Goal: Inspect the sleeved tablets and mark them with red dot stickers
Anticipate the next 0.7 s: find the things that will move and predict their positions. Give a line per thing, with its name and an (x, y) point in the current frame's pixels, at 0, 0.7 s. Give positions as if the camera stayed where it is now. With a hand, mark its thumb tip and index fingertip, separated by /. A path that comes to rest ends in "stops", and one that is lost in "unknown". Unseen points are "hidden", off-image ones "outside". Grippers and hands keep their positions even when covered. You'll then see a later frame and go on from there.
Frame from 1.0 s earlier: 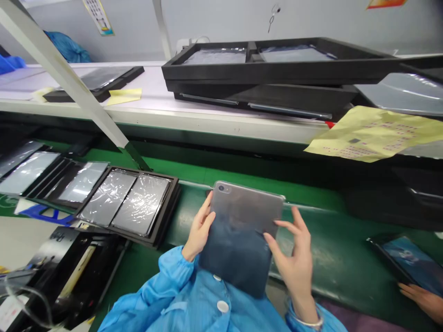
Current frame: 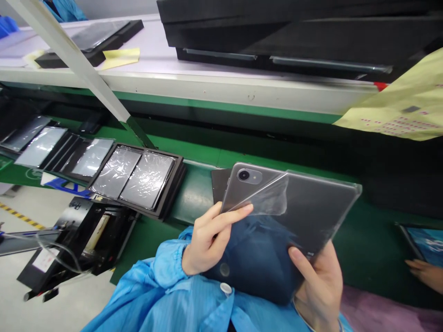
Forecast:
gray tablet in clear sleeve: (280, 232) (263, 250)
left hand: (229, 224)/(250, 208) (220, 223)/(226, 218)
right hand: (290, 241)/(309, 219) (287, 255)/(288, 243)

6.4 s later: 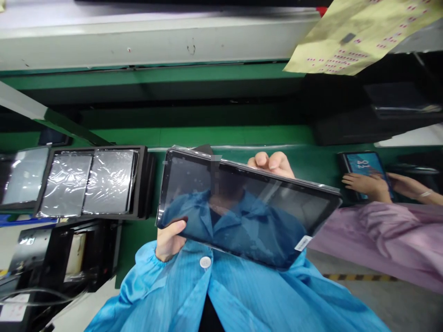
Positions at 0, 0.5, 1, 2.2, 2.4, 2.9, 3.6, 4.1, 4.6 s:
gray tablet in clear sleeve: (242, 208) (209, 195) (209, 200) (201, 173) (202, 171) (201, 166) (253, 183) (268, 180) (264, 172)
black foam pad: (202, 149) (202, 149) (202, 149) (202, 149) (202, 149) (208, 187) hidden hidden hidden
left hand: (178, 217)/(182, 214) (153, 199)/(154, 184) (155, 200)/(157, 186) (193, 160)/(187, 156) (195, 167)/(187, 165) (196, 166)/(189, 168) (241, 182)/(240, 176) (201, 171)/(201, 162) (170, 168)/(164, 160)

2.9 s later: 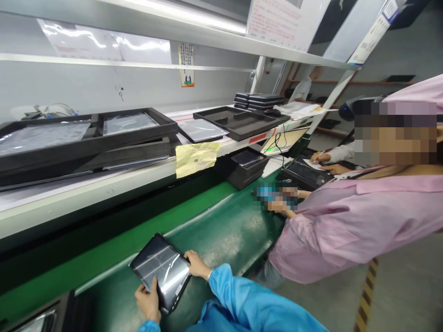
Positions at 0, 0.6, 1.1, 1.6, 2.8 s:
gray tablet in clear sleeve: (162, 270) (220, 257) (228, 246) (221, 239) (221, 239)
left hand: (155, 275)/(147, 285) (208, 265)/(206, 257) (163, 279)/(161, 265) (119, 304)/(108, 295) unknown
right hand: (181, 264)/(183, 257) (234, 254)/(237, 251) (223, 246)/(221, 230) unknown

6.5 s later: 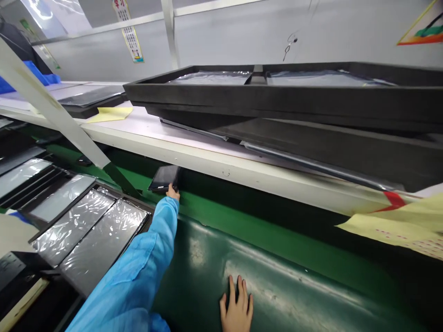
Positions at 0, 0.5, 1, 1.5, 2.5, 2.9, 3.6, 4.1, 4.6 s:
gray tablet in clear sleeve: hidden (200, 255) (207, 274) (214, 273) (154, 320) outside outside outside outside
black foam pad: hidden (224, 271) (218, 297) stops
right hand: (226, 295)/(230, 277) (230, 292)/(231, 276) (229, 282)/(236, 276) (234, 276)/(239, 273) outside/(222, 279) outside outside outside unknown

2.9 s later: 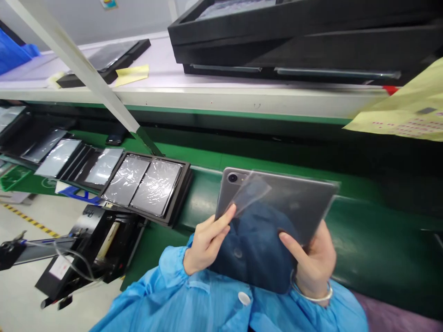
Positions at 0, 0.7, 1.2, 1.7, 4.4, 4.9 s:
gray tablet in clear sleeve: (270, 229) (284, 235) (268, 228) (279, 252) (253, 267) (249, 262)
left hand: (228, 229)/(234, 208) (237, 234)/(254, 216) (235, 215)/(233, 211) (233, 223)/(238, 219) (195, 231)/(208, 230) (196, 232)/(209, 229)
right hand: (277, 229)/(296, 208) (292, 234)/(310, 215) (280, 242)/(283, 231) (298, 257)/(293, 249) unknown

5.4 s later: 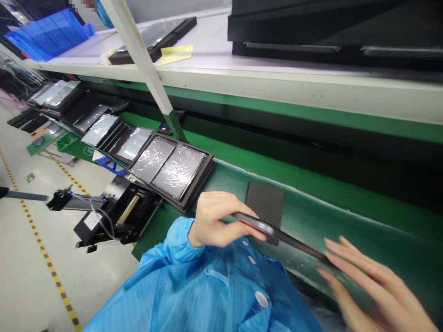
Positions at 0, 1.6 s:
gray tablet in clear sleeve: (291, 243) (326, 270)
left hand: (270, 239)/(261, 223) (248, 188)/(254, 184)
right hand: (302, 265)/(314, 245) (376, 270)/(339, 262)

